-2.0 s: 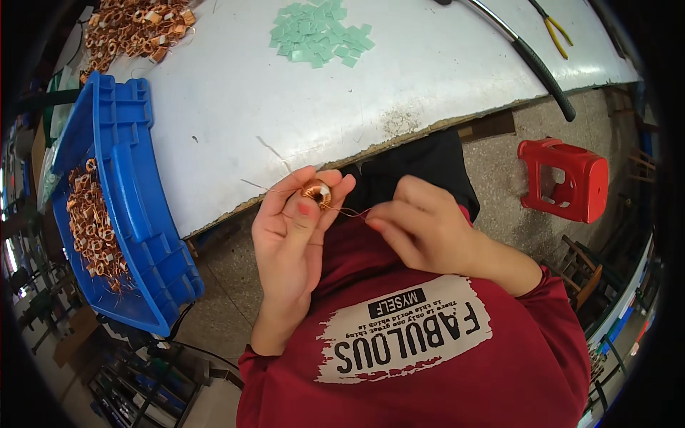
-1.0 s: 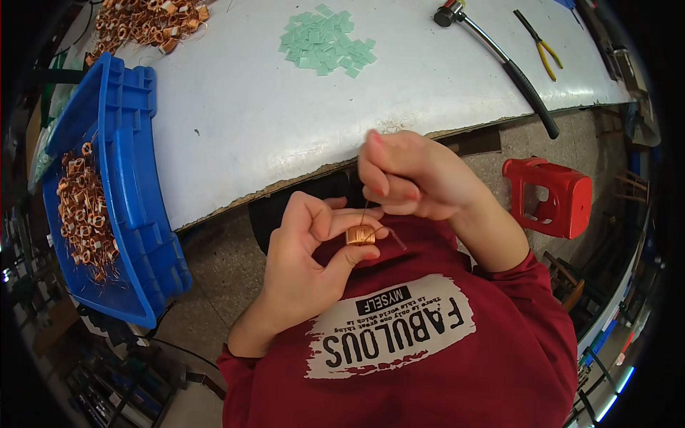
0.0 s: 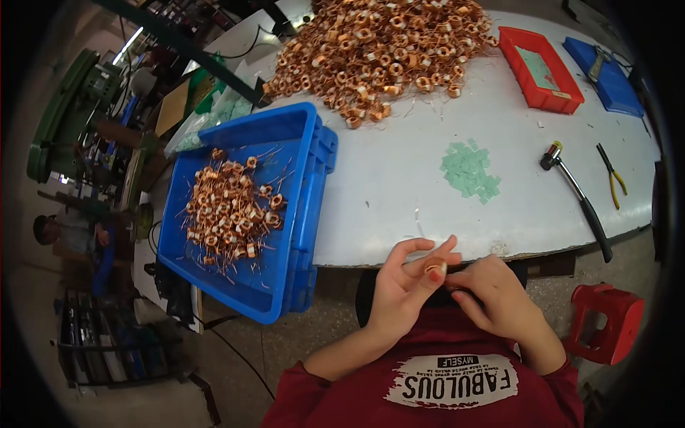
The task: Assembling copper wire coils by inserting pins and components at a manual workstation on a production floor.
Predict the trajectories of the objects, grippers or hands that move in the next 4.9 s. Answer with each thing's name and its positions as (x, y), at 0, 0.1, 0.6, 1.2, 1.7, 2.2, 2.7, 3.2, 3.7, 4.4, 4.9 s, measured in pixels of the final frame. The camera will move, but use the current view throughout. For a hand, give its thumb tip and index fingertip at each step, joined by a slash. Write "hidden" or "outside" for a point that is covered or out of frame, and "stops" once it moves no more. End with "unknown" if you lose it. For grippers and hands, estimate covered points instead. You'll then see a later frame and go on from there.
copper wire coil: (435, 267) (439, 263) (432, 256) (418, 256) (429, 260) (461, 267) (462, 278) (436, 291) (416, 259) (420, 249) (424, 243)
left hand: (442, 273)/(432, 245) (443, 269)/(438, 246) (435, 260)/(434, 245) (419, 257)/(425, 244) (432, 261)/(418, 231) (460, 275)/(457, 240) (463, 284)/(465, 268) (437, 292)/(444, 292) (421, 261)/(433, 259) (406, 244)/(419, 245) (418, 239)/(435, 243)
right hand: (460, 294)/(455, 274) (461, 305)/(453, 284) (456, 281)/(454, 269) (444, 297)/(442, 289) (500, 272)/(507, 253) (475, 269)/(476, 243) (474, 263)/(471, 275) (526, 207)/(523, 207) (470, 177)/(467, 162) (454, 167)/(454, 168) (470, 167)/(468, 160)

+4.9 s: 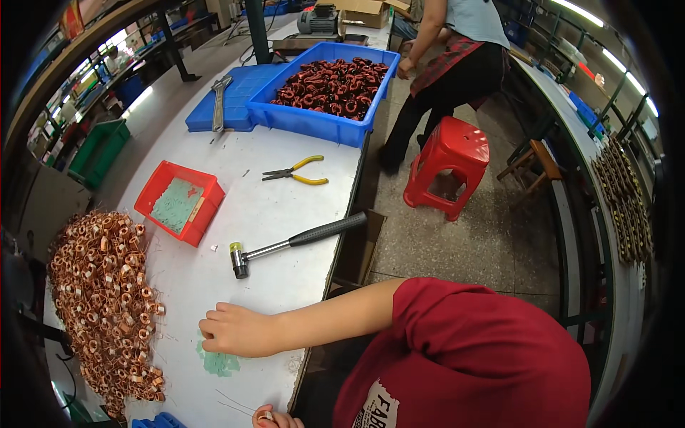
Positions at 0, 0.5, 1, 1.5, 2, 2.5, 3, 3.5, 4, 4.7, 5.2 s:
copper wire coil: (265, 415) (262, 415) (264, 412) (271, 410) (287, 397) (289, 395) (287, 393) (288, 389) (282, 423) outside (300, 405)
black-handled mallet: (291, 242) (291, 242) (291, 242) (291, 242) (291, 242) (291, 242) (291, 242) (291, 242) (294, 235) (257, 283) (317, 339)
small green insulating plate: hidden hidden (249, 397) (266, 397) (282, 396) (291, 396) (289, 395) (290, 387) hidden hidden (301, 405)
left hand: (260, 419)/(270, 405) (267, 422)/(269, 403) (274, 420)/(271, 404) (284, 420)/(279, 405) (286, 404)/(288, 384) (293, 402)/(293, 385) (298, 400)/(291, 382) (303, 399)/(285, 382) (280, 419)/(294, 410) (271, 427)/(284, 421) (305, 414)/(305, 400)
right hand: (222, 342)/(214, 342) (231, 362)/(230, 363) (261, 392)/(257, 393) (272, 396)/(272, 399) (294, 387)/(279, 389) (305, 388)/(288, 397) (304, 390)/(286, 400) (304, 384)/(282, 385) (311, 238)/(305, 214) (287, 305)/(290, 311) (345, 357)/(346, 343)

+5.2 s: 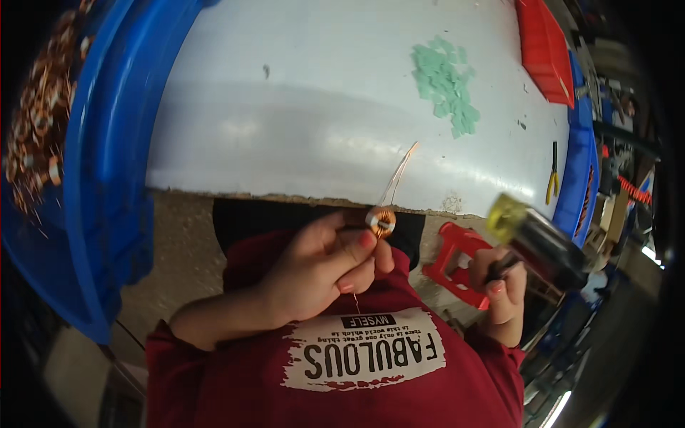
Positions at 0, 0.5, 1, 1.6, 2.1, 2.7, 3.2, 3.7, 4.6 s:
copper wire coil: (381, 221) (395, 201) (399, 203) (379, 292) hidden hidden hidden hidden hidden
copper wire coil: hidden hidden hidden hidden hidden hidden hidden (102, 55) (21, 271)
black-handled mallet: (514, 255) (487, 242) (484, 232) (556, 223) (520, 223) (543, 211) (528, 195) (538, 183) hidden
left hand: (369, 235)/(396, 230) (386, 216)/(396, 223) (393, 215)/(389, 220) (376, 313)/(355, 297) unknown
right hand: (487, 284)/(481, 270) (477, 268)/(471, 236) (480, 257)/(485, 250) (544, 246)/(520, 233) (514, 237)/(505, 235) (533, 228)/(527, 234) (525, 213)/(522, 225) (532, 201)/(529, 208) (144, 32)/(153, 18)

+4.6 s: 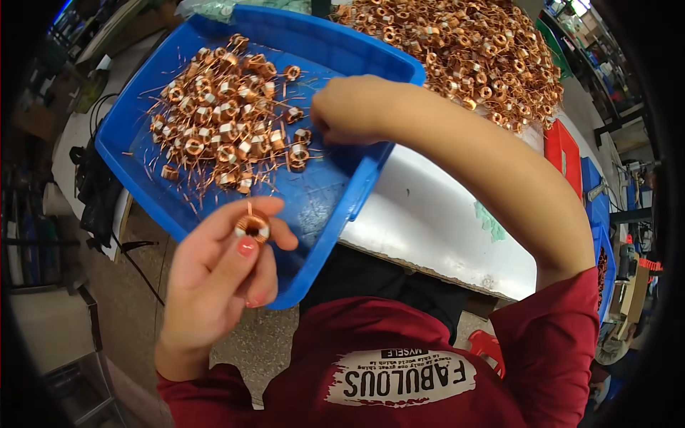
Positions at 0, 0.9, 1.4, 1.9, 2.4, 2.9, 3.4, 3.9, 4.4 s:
copper wire coil: (253, 228) (251, 258) (303, 276) (390, 297) (427, 294) (447, 295) (436, 295) (183, 80) hidden
left hand: (252, 243)/(277, 200) (239, 267)/(274, 233) (284, 290)/(313, 239) (363, 309)/(392, 263) (413, 305)/(426, 267) (437, 315)/(448, 276) (456, 308)/(434, 276) (186, 83)/(180, 78) (334, 160)/(341, 141)
right hand: (335, 133)/(338, 125) (327, 152)/(331, 141) (389, 179)/(398, 170) (441, 306)/(451, 297) (445, 303)/(451, 298) (449, 304)/(470, 277) (455, 295)/(461, 281) (449, 280)/(448, 283) (458, 290)/(456, 291)

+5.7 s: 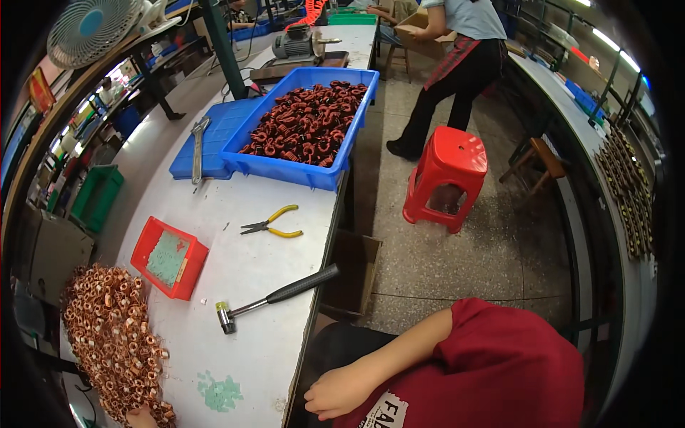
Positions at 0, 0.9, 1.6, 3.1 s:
left hand: (139, 407)/(139, 410) (121, 407)/(119, 408) outside/(179, 416) outside
right hand: (322, 413)/(323, 404) (326, 408)/(323, 395) (331, 398)/(328, 388) (272, 427)/(275, 419)

